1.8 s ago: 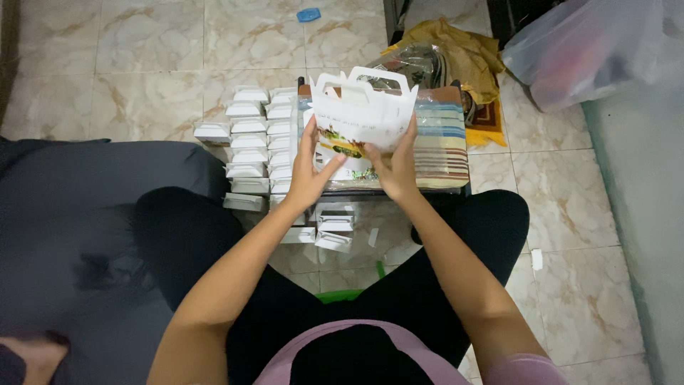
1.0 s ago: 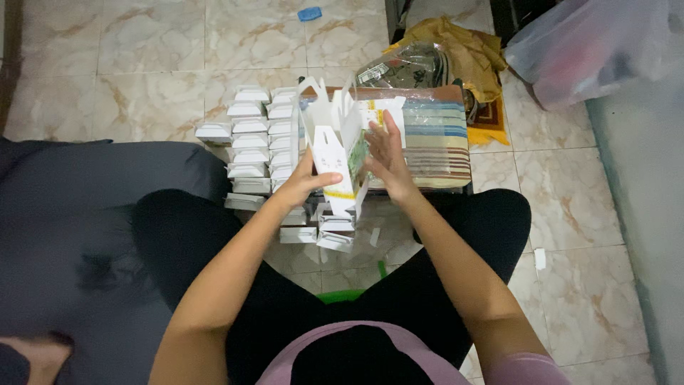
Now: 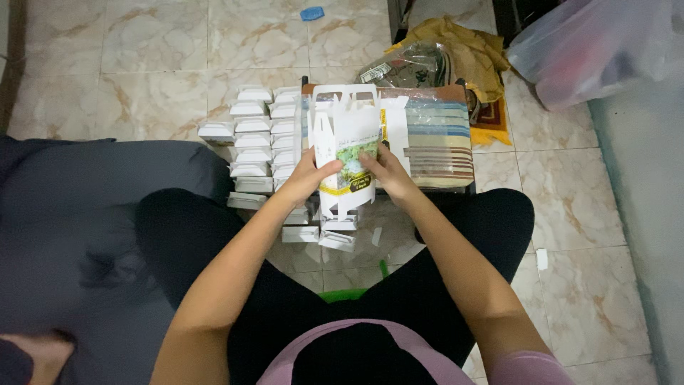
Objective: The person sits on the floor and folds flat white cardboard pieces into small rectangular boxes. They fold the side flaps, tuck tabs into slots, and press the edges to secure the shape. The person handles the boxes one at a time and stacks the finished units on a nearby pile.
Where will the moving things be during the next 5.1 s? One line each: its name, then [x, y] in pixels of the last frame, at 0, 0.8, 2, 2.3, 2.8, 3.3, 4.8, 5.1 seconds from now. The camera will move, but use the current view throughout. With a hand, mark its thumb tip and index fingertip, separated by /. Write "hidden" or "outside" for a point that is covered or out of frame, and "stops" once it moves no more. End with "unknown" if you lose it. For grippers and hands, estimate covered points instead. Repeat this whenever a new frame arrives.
white printed cardboard box with handles: [346, 152] [348, 145] [346, 149] [348, 150] [348, 150] [338, 137] [374, 179] [382, 208]
left hand: [340, 163]/[338, 145] [325, 143]/[321, 147] [310, 135]/[314, 140] [305, 134]/[311, 150] [310, 134]/[315, 143] [336, 153]/[310, 122] [319, 187]/[309, 152] [362, 266]/[342, 213]
right hand: [361, 153]/[360, 141] [377, 140]/[372, 146] [383, 136]/[386, 155] [394, 134]/[386, 152] [389, 135]/[391, 154] [375, 154]/[379, 127] [419, 204]/[426, 176] [430, 209]/[433, 192]

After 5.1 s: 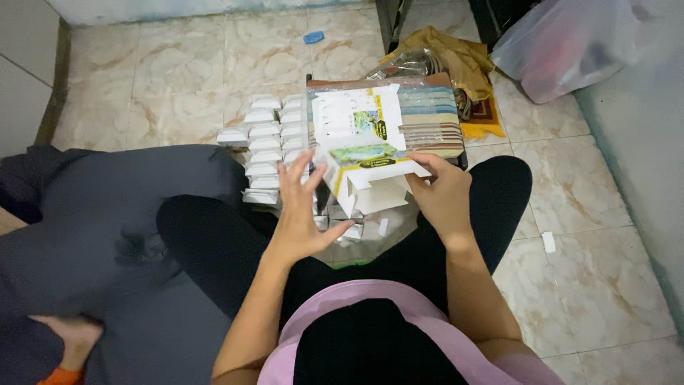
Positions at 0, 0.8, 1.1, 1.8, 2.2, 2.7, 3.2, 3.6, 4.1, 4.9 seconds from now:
white printed cardboard box with handles: [366, 171] [353, 192] [359, 206] [359, 195] [358, 195] [354, 209] stops
left hand: [349, 223]/[324, 165] [337, 204]/[303, 166] [329, 196]/[317, 163] [325, 201]/[322, 169] [320, 196]/[323, 171] [333, 199]/[324, 194] [340, 214]/[330, 194] [346, 237]/[336, 211] [344, 213]/[314, 187] [342, 201]/[337, 184]
right hand: [409, 169]/[411, 154] [383, 202]/[395, 164] [391, 194]/[392, 168] [397, 207]/[392, 197] [395, 206]/[390, 199] [386, 202]/[387, 192] [380, 215]/[381, 202] [379, 226]/[378, 217] [386, 197]/[382, 185] [368, 207]/[372, 177]

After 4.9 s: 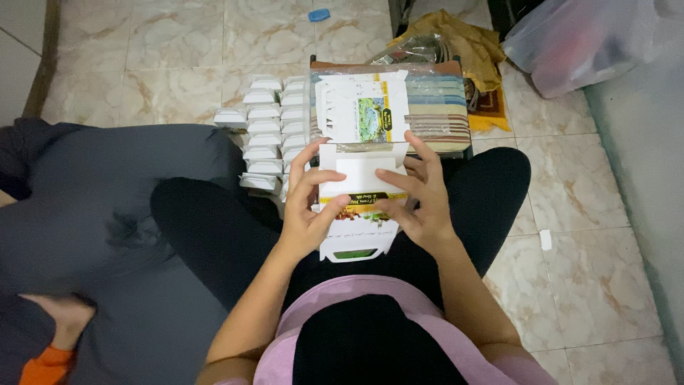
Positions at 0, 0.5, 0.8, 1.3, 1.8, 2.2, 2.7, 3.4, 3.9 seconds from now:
white printed cardboard box with handles: [361, 201] [360, 199] [360, 198] [339, 174] [329, 147] [365, 185] [369, 204] [352, 198] [358, 190]
left hand: [348, 197]/[343, 179] [347, 198]/[338, 189] [355, 212]/[333, 176] [338, 197]/[305, 171] [360, 197]/[323, 198] [352, 189]/[301, 152] [344, 176]/[348, 167] [326, 165]/[330, 168] [356, 197]/[340, 169]
right hand: [374, 204]/[379, 174] [375, 200]/[374, 190] [375, 201]/[374, 190] [371, 200]/[394, 162] [345, 211]/[382, 152] [384, 186]/[402, 157] [396, 171]/[396, 154] [369, 193]/[372, 173] [377, 191]/[378, 177]

